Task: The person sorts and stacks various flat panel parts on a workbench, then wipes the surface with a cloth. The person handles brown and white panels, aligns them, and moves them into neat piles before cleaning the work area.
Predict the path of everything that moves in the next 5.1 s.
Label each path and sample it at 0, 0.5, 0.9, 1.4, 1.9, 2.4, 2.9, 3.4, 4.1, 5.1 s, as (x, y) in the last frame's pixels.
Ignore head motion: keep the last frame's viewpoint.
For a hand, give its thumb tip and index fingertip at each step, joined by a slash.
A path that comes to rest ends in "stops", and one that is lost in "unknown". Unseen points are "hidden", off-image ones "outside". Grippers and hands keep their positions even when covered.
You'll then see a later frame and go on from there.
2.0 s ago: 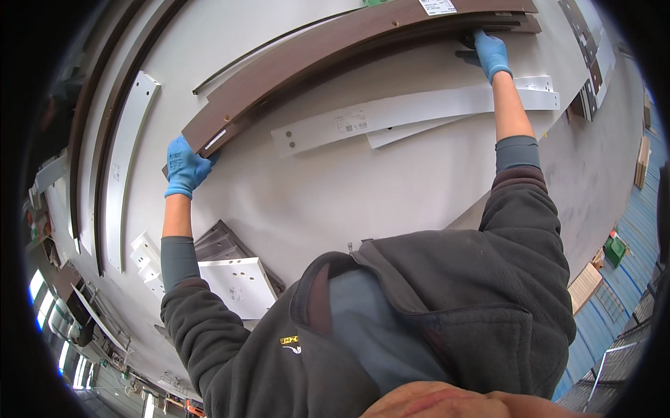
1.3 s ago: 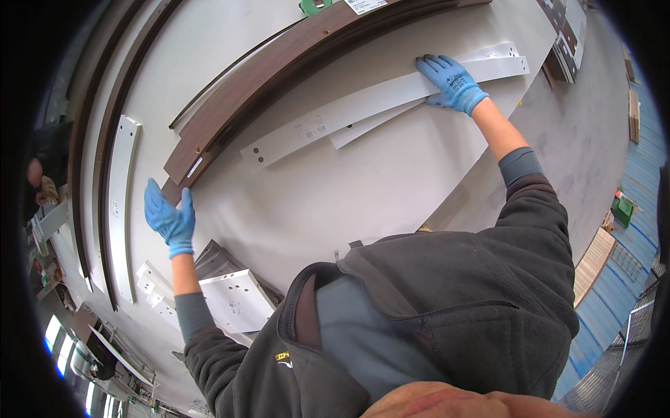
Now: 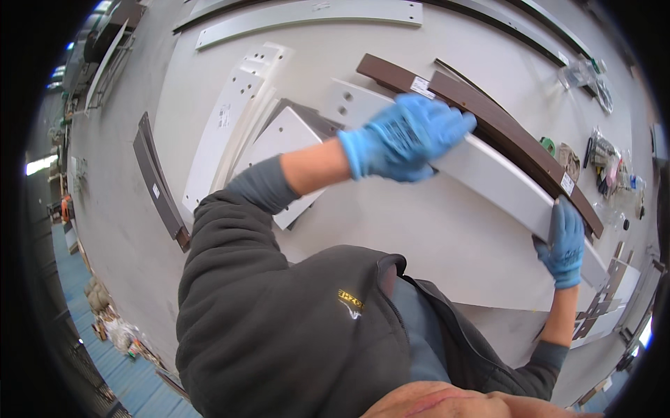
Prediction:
pair of narrow white strips: (492, 178) (337, 0) outside (310, 6) outside outside stops
pair of long dark gray panels: (155, 186) (155, 186) (155, 186) (155, 186) (155, 186) (155, 186) (155, 186) (155, 186) (158, 187) (169, 184)
left hand: (438, 159)/(470, 119) (202, 76)/(162, 55) (177, 224)/(168, 223) (236, 268)/(235, 265) (245, 263)/(243, 261) (211, 257)/(208, 269) (204, 249)/(203, 263) (181, 235)/(188, 239) (177, 221)/(189, 217) (169, 195)/(173, 202)
right hand: (543, 236)/(558, 200) (416, 14)/outside (336, 7)/outside (328, 20)/outside (341, 11)/outside (360, 20)/outside (335, 95)/(332, 62) (203, 265)/(197, 244) (180, 224)/(189, 222) (196, 217)/(203, 218)

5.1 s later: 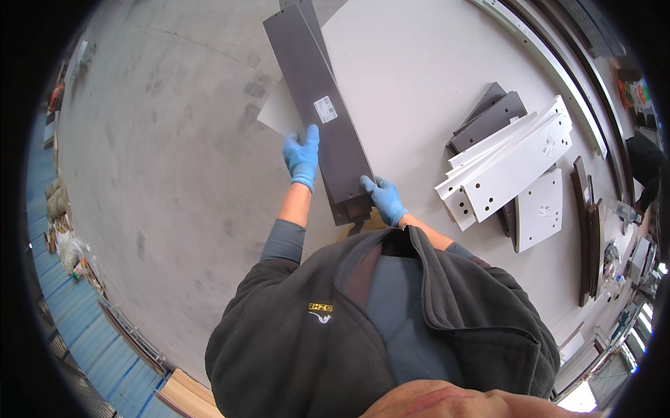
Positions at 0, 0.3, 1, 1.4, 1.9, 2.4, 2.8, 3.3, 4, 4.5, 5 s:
pair of long dark gray panels: (322, 109) (315, 108) (272, 118) (289, 116) (313, 113) (304, 101) (294, 103) (294, 104) (300, 110) (317, 116) (345, 114)
narrow brown strip with label: (339, 206) (339, 206) (339, 206) (324, 97) (452, 76) (595, 250) (600, 258) (598, 250) (592, 242) (598, 251) (598, 251)
left hand: (314, 125)/(296, 133) (347, 120)/(293, 115) (292, 138)/(262, 126) (317, 147)/(275, 134) (332, 140)/(291, 127) (338, 140)/(292, 123) (329, 143)/(283, 140) (324, 175)/(287, 182) (322, 181)/(297, 185) (331, 182)/(322, 185) (353, 185)/(356, 182)
right hand: (362, 178)/(359, 181) (349, 190)/(358, 182) (357, 208)/(367, 170) (339, 160)/(347, 125) (436, 137)/(467, 100) (589, 240)/(591, 241) (603, 241)/(599, 255) (586, 240)/(588, 242) (597, 241)/(593, 248) (575, 204)/(590, 195) (370, 201)/(384, 187)

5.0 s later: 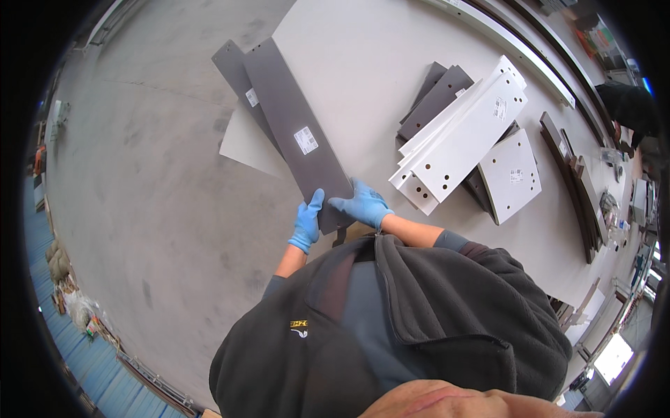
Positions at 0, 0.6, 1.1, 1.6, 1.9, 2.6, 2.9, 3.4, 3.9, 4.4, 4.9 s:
pair of long dark gray panels: (296, 131) (291, 124) (459, 40) (560, 69) (545, 61) (526, 56) (516, 58) (528, 74) stops
stack of long white drilled panels: (469, 134) (469, 134) (469, 134) (469, 134) (469, 134) (469, 134) (469, 134) (469, 134) (469, 134) (483, 122) (508, 70)
left hand: (318, 193)/(323, 190) (263, 101)/(274, 96) outside (492, 24)/(492, 26) (490, 29)/(489, 32) (482, 31)/(478, 44) (465, 24)/(468, 39) (453, 26)/(439, 27) (323, 246)/(325, 262) (382, 188)/(390, 181) (393, 22)/(395, 41)
right hand: (333, 204)/(348, 189) (328, 198)/(348, 190) (523, 100)/(534, 83) (581, 91)/(576, 84) (565, 82)/(560, 79) (544, 75)/(537, 75) (536, 78)/(530, 78) (543, 82)/(549, 90) (506, 60)/(499, 55) (494, 64)/(487, 64) (537, 78)/(530, 83)

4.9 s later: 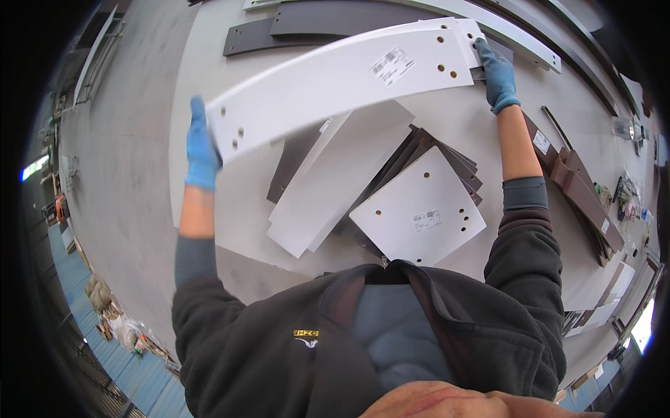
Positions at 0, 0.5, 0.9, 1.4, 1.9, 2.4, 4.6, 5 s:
stack of long white drilled panels: (351, 75) (400, 21) (405, 38) (440, 90) stops
stack of plain white panels: (330, 178) (330, 178) (330, 178) (330, 178) (336, 139) (397, 21) (410, 72) (410, 72)
left hand: (197, 102)/(228, 104) outside (210, 11)/(205, 9) (262, 228)/(272, 225) (251, 185)/(254, 177) outside (379, 224)/(387, 215) (379, 228)/(391, 219)
right hand: (477, 41)/(474, 49) (501, 54)/(512, 71) (513, 58)/(516, 64) (413, 94)/(411, 79) (408, 86)/(409, 77) (484, 24)/(505, 36) (432, 143)/(437, 149) (442, 150)/(443, 158)

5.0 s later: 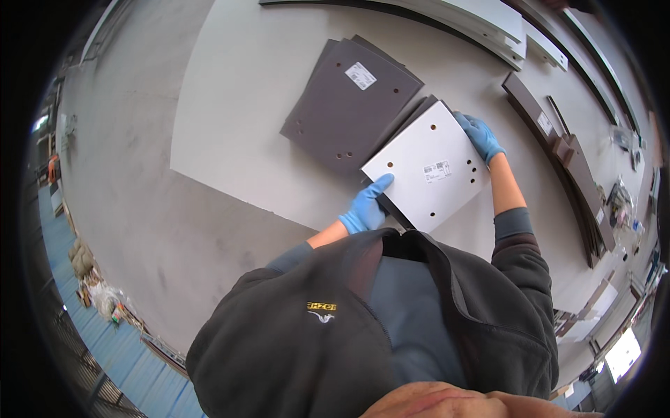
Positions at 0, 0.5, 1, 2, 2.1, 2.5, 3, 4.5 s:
white-topped stack of square panels: (428, 167) (426, 177) (397, 142) (355, 105) (360, 103) (399, 62) (399, 43) (409, 37)
stack of short dark gray panels: (350, 107) (350, 107) (350, 107) (361, 124) (365, 121) (392, 77) (389, 59) (449, 77)
left hand: (388, 176)/(398, 174) (389, 184)/(402, 181) (347, 161)/(362, 151) (271, 132)/(302, 124) (274, 119)/(303, 112) (336, 13)/(357, 33) outside/(352, 8) (495, 185)/(496, 159)
right hand: (455, 111)/(453, 124) (463, 123)/(462, 137) (423, 62)/(431, 82) (386, 49)/(392, 62) (404, 53)/(406, 64) (464, 74)/(453, 79) (458, 62)/(448, 74) (583, 181)/(584, 179)

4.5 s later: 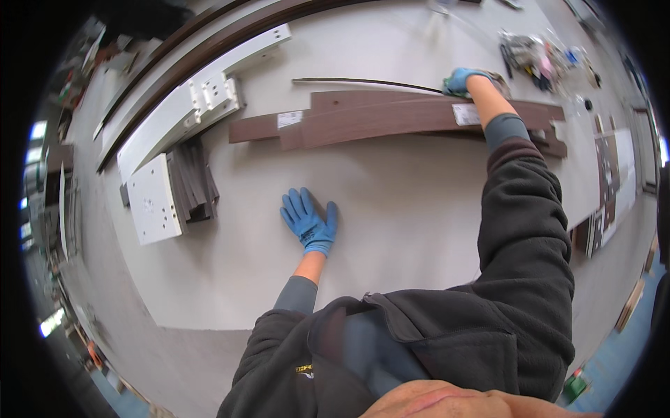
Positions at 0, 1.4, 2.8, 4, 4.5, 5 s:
narrow brown strip with label: (424, 117) (432, 113) (300, 67) (209, 68) (201, 72) (201, 73)
green tape measure: (452, 86) (469, 74) stops
left hand: (329, 206)/(303, 189) (327, 206)/(301, 188) (296, 216)/(259, 198) (307, 215)/(279, 196) unknown
right hand: (447, 92)/(453, 86) (484, 126)/(479, 88) (361, 101)/(366, 46) (209, 79)/(206, 70) (207, 74)/(202, 66) (177, 133)/(163, 100)

